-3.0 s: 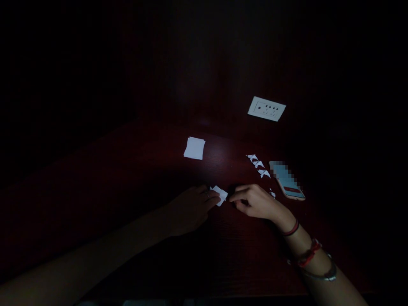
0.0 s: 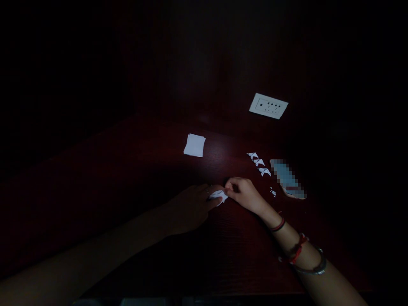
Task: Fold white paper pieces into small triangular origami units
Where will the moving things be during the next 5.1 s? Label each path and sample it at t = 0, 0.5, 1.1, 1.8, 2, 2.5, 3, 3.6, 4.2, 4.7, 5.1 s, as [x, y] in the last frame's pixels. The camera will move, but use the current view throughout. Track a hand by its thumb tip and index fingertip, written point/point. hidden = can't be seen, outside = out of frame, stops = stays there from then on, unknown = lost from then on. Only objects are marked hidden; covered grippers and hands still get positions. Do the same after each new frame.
right hand: [228, 190]/[227, 193] [227, 190]/[227, 193] [228, 190]/[227, 194] [227, 191]/[227, 194] [228, 190]/[227, 194] [227, 190]/[227, 193] [229, 189]/[225, 190] [233, 196]/[220, 195] [234, 196]/[220, 195] [242, 191]/[229, 193] [236, 195]/[220, 195]

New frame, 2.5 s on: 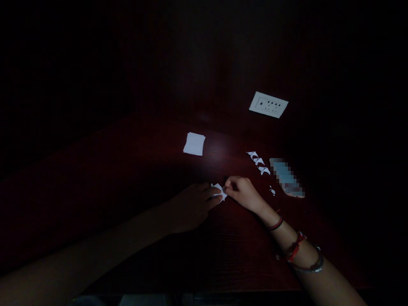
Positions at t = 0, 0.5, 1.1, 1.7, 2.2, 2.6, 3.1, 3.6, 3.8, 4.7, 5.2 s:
left hand: [207, 210]/[225, 199] [208, 209]/[225, 197] [208, 209]/[224, 197] [207, 210]/[225, 198] [206, 210]/[223, 199] [207, 209]/[225, 198] [206, 209]/[224, 198] [207, 209]/[225, 198] [206, 209]/[225, 199] [206, 208]/[223, 200] [212, 186]/[216, 182]
right hand: [227, 189]/[227, 192] [229, 188]/[225, 188] [233, 194]/[220, 194] [233, 195]/[220, 194] [242, 190]/[228, 191] [236, 194]/[220, 194] [237, 193]/[223, 193] [237, 193]/[221, 193] [236, 195]/[221, 193] [237, 196]/[222, 191] [226, 197]/[221, 185]

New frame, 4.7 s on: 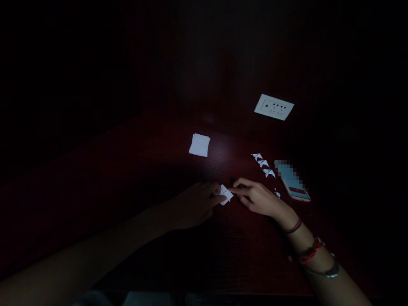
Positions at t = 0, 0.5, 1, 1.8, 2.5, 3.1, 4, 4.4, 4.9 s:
left hand: [211, 207]/[228, 199] [217, 185]/[221, 181] [219, 201]/[218, 182] [222, 190]/[221, 185] [217, 196]/[217, 189] [212, 199]/[221, 196] [205, 197]/[220, 197] [208, 199]/[222, 195] [207, 199]/[224, 195]
right hand: [242, 196]/[227, 191] [231, 197]/[226, 185] [228, 195]/[226, 193] [231, 190]/[235, 183] [231, 191]/[226, 186] [230, 199]/[219, 197] [238, 199]/[228, 200] [235, 200]/[224, 199] [235, 200]/[225, 199]

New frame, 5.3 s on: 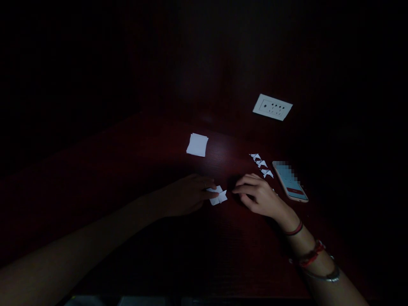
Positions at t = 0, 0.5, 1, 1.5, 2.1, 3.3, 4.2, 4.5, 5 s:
left hand: [204, 199]/[221, 196] [211, 204]/[220, 196] [212, 200]/[221, 196] [208, 200]/[220, 196] stops
right hand: [239, 195]/[231, 196] [231, 202]/[221, 198] [232, 201]/[220, 196] [234, 200]/[223, 198] [229, 199]/[223, 196] [230, 202]/[222, 202] stops

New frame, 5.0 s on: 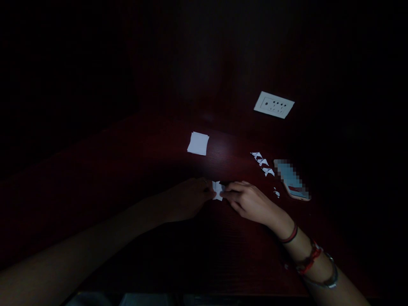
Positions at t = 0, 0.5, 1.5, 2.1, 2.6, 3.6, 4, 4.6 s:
partly folded white origami paper: [218, 190] [217, 189] [217, 191] [217, 192] [218, 192] [217, 195] [217, 200] [219, 201]
left hand: [206, 199]/[218, 197] [211, 205]/[219, 195] [207, 199]/[218, 195] [208, 191]/[219, 184] [212, 195]/[216, 192] [212, 192]/[215, 180] [212, 199]/[218, 197] [214, 209]/[219, 206]
right hand: [231, 200]/[222, 200] [231, 200]/[222, 197] [231, 202]/[221, 201] [229, 200]/[222, 191] [229, 196]/[224, 194] [226, 195]/[227, 199] [227, 196]/[226, 199] [224, 199]/[224, 193]

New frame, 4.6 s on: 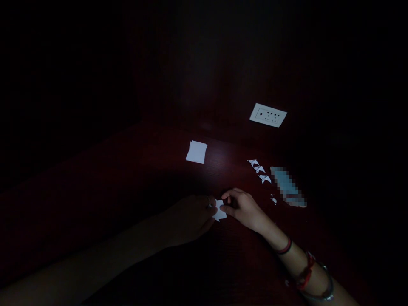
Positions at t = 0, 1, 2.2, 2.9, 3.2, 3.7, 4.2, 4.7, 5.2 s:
right hand: [224, 208]/[223, 201] [225, 203]/[220, 205] [228, 209]/[215, 210] [230, 210]/[218, 211] [230, 211]/[218, 213] [229, 211]/[220, 212] [229, 212]/[218, 208] [230, 212]/[222, 210] [235, 213]/[227, 215]

